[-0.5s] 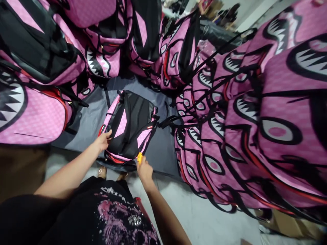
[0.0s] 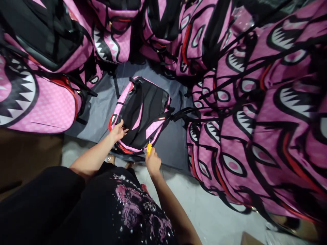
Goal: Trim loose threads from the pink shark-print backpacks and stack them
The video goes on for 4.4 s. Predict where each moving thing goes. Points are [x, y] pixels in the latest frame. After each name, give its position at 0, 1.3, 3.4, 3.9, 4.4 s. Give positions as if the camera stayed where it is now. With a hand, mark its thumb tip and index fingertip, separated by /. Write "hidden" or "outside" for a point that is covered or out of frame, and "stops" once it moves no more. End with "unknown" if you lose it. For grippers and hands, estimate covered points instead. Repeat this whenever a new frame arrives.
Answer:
pink shark-print backpack: [141, 116] hidden [157, 135] [145, 126] [143, 122]
yellow thread snips: [149, 148] [138, 168] hidden [164, 141] hidden
right hand: [176, 153]/[181, 149] [163, 174]/[164, 173] unknown

